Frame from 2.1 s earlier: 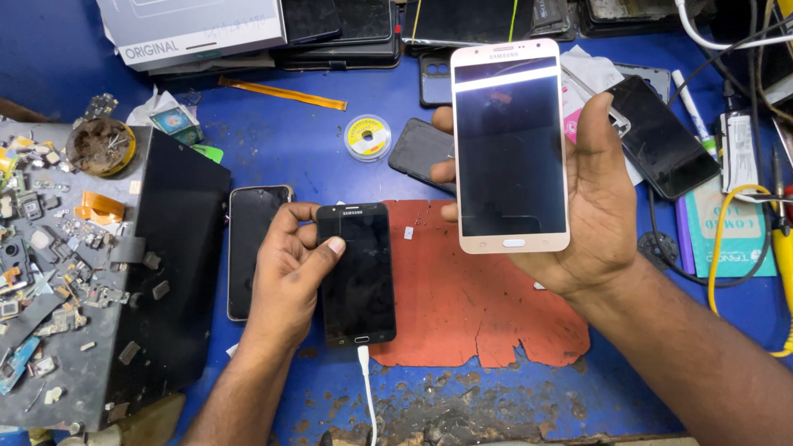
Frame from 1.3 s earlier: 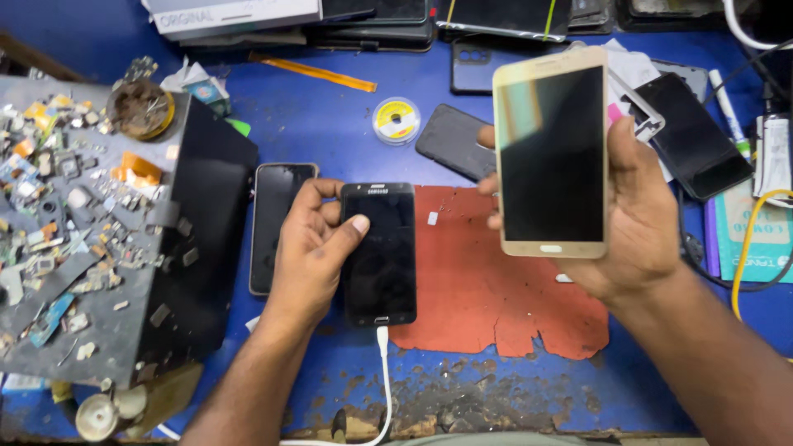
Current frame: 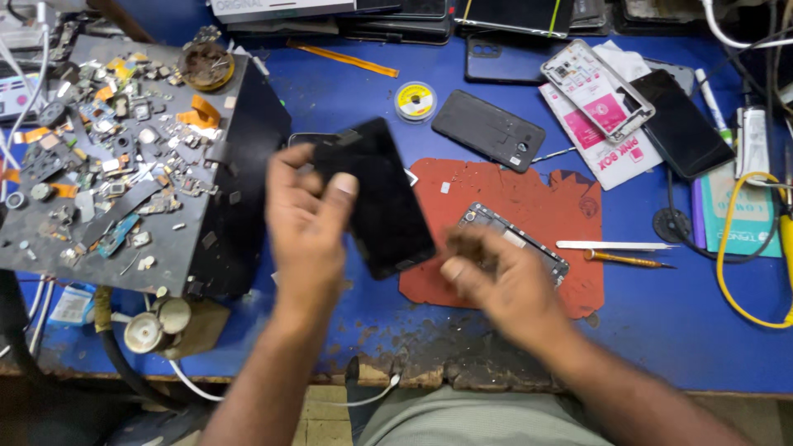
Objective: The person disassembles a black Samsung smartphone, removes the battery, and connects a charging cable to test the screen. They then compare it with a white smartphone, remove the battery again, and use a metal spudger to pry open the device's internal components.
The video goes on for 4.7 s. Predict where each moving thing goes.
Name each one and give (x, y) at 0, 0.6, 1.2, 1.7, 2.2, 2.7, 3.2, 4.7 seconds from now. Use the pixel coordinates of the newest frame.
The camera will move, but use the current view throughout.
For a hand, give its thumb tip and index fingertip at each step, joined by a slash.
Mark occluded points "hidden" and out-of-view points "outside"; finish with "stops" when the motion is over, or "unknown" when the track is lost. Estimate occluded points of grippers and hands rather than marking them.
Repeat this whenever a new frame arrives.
black Samsung phone: (374, 201) (405, 257) (413, 266) (415, 271) (437, 283) (439, 286) (469, 322) (436, 272)
white and orange battery: hidden (413, 269) (417, 279) (418, 283) (456, 278) (568, 205) (574, 208) (574, 208)
teal phone motherboard: hidden (393, 220) (395, 229) (401, 233) (424, 243) (432, 249) (459, 260) (421, 238)
left hand: (348, 177)/(324, 149) (355, 207)/(394, 171) (356, 211)/(403, 184) (363, 215)/(409, 189) (387, 226)/(428, 203) (391, 227)/(454, 205) (433, 247)/(496, 230) (398, 228)/(430, 189)
right hand: (443, 280)/(439, 256) (436, 325)/(432, 291) (455, 315)/(451, 295) (469, 323)/(455, 299) (501, 290)/(499, 273) (592, 241)/(585, 228) (464, 288)/(470, 272) (480, 340)/(481, 321)

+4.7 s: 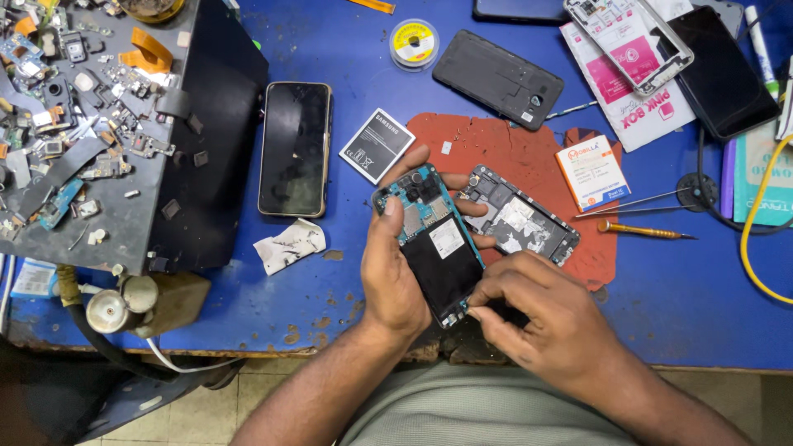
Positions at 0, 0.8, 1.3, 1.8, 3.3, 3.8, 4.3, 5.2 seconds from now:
black Samsung phone: (432, 245) (441, 250) (451, 259) (460, 266) (458, 270) (463, 263) (453, 260) (415, 240)
teal phone motherboard: (416, 207) (432, 214) (442, 222) (456, 231) (451, 228) (453, 223) (439, 216) (391, 214)
left hand: (390, 195)/(427, 149) (407, 207)/(442, 159) (410, 213)/(458, 167) (430, 232)/(469, 179) (412, 204)/(474, 180) (415, 194)/(477, 173) (391, 185)/(463, 165) (323, 226)/(390, 149)
right hand: (479, 318)/(481, 298) (469, 319)/(475, 303) (509, 240)/(504, 217) (498, 240)/(489, 224) (477, 256)/(466, 222) (485, 248)/(473, 226) (485, 253)/(473, 232) (519, 278)/(495, 270)

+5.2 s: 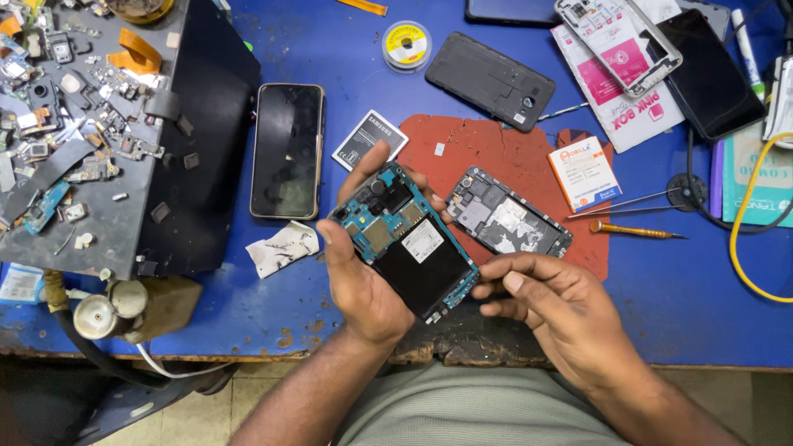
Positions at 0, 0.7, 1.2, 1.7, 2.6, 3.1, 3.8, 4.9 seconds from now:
black Samsung phone: (408, 242) (415, 246) (408, 236) (410, 238) (429, 253) (386, 226) (293, 204) (310, 201)
teal phone motherboard: (384, 216) (393, 220) (388, 213) (389, 210) (417, 235) (474, 157) (483, 205) (482, 209)
left hand: (314, 229)/(382, 151) (332, 238)/(397, 159) (318, 216)/(377, 147) (323, 208)/(386, 145) (376, 264)/(417, 171) (337, 181)/(356, 140) (299, 166)/(268, 115) (432, 257)/(452, 212)
right hand: (513, 279)/(489, 271) (483, 281)/(487, 277) (490, 287)/(502, 264) (471, 302)/(476, 287) (479, 273)/(481, 261) (534, 241)/(538, 226) (564, 230)/(559, 220) (557, 225)/(554, 211)

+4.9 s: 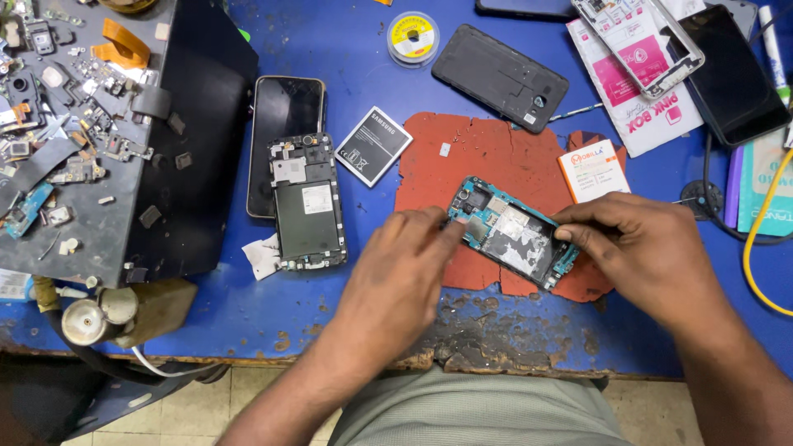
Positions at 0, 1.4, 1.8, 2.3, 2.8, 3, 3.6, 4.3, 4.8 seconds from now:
white-gold Samsung phone display: (511, 233) (518, 268) (495, 268) (494, 267) (502, 277) (496, 277) (481, 254) (519, 331) (496, 340)
teal phone motherboard: (487, 216) (469, 237) (436, 250) (425, 254) (437, 265) (432, 265) (422, 234) (462, 360) (468, 376)
metal tweezers: (685, 201) (685, 201) (685, 201) (685, 201) (685, 201) (685, 201) (685, 201) (685, 201) (641, 219)
left hand: (434, 265)/(456, 220) (470, 261)/(454, 207) (456, 265)/(453, 229) (442, 269)/(435, 248) (454, 282)/(447, 260) (452, 281)/(444, 258) (442, 250)/(431, 198) (485, 307)/(505, 255) (475, 296)/(490, 280)
right hand: (565, 233)/(562, 218) (511, 307)/(531, 238) (560, 273)/(551, 240) (564, 278)/(556, 256) (571, 267)/(565, 262) (570, 273)/(561, 262) (546, 276)/(529, 248) (515, 313)/(517, 230) (669, 229)/(663, 200)

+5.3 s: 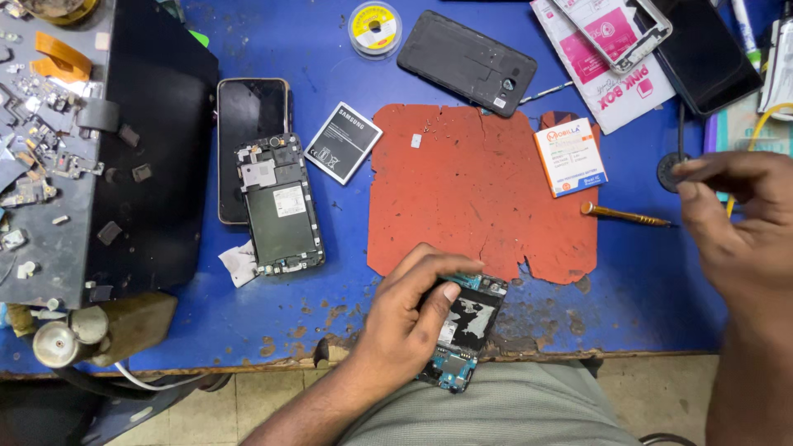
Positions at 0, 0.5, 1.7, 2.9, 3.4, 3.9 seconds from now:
white-gold Samsung phone display: (463, 331) (468, 336) (473, 338) (476, 334) (466, 316) (489, 305)
teal phone motherboard: (452, 368) (455, 372) (459, 376) (459, 374) (463, 356) (491, 340)
metal tweezers: (700, 167) (588, 253) (545, 223) (543, 240) (600, 206) (535, 232)
left hand: (451, 287)/(469, 270) (457, 289)/(475, 280) (468, 296)/(483, 276) (480, 297)/(482, 278) (462, 273)/(464, 261) (478, 272)/(478, 258)
right hand: (671, 186)/(689, 178) (552, 283)/(563, 251) (533, 261)/(534, 231) (538, 273)/(536, 239) (592, 240)/(576, 217) (504, 276)/(501, 252)

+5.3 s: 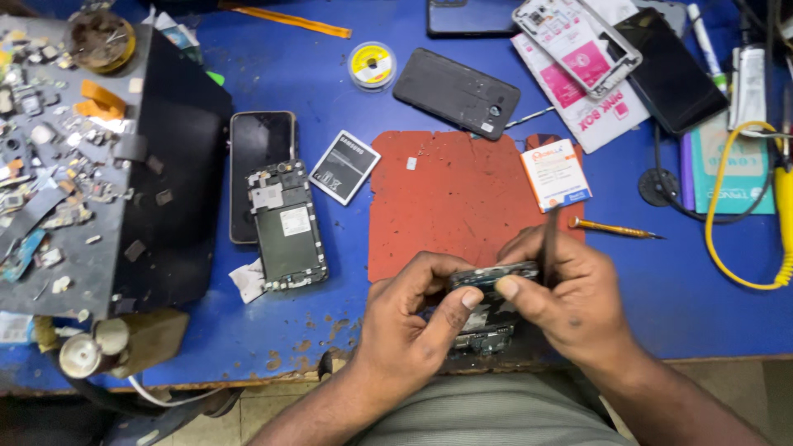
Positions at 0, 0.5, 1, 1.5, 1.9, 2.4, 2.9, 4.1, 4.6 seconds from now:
white-gold Samsung phone display: (487, 307) (493, 315) (488, 303) (481, 331) (466, 280) (463, 308) (455, 285) (474, 313) (489, 302)
teal phone motherboard: (484, 338) (485, 334) (461, 345) (440, 355) (419, 274) (435, 275) (443, 248) (469, 285) (485, 271)
metal tweezers: (550, 245) (558, 264) (552, 219) (532, 254) (578, 221) (523, 266) (536, 252) (537, 274) (563, 252)
left hand: (472, 292)/(468, 281) (476, 297)/(476, 283) (466, 289)/(467, 296) (464, 300)/(465, 293) (432, 267)/(431, 246) (443, 281)/(445, 232) (448, 265)/(474, 249) (432, 268)/(442, 276) (442, 288)/(456, 269)
right hand: (500, 285)/(504, 273) (507, 294)/(509, 283) (525, 265)/(517, 251) (517, 284)/(513, 283) (536, 253)/(531, 253) (499, 296)/(493, 293) (503, 287)/(503, 287) (493, 302)/(505, 295) (509, 287)/(526, 284)

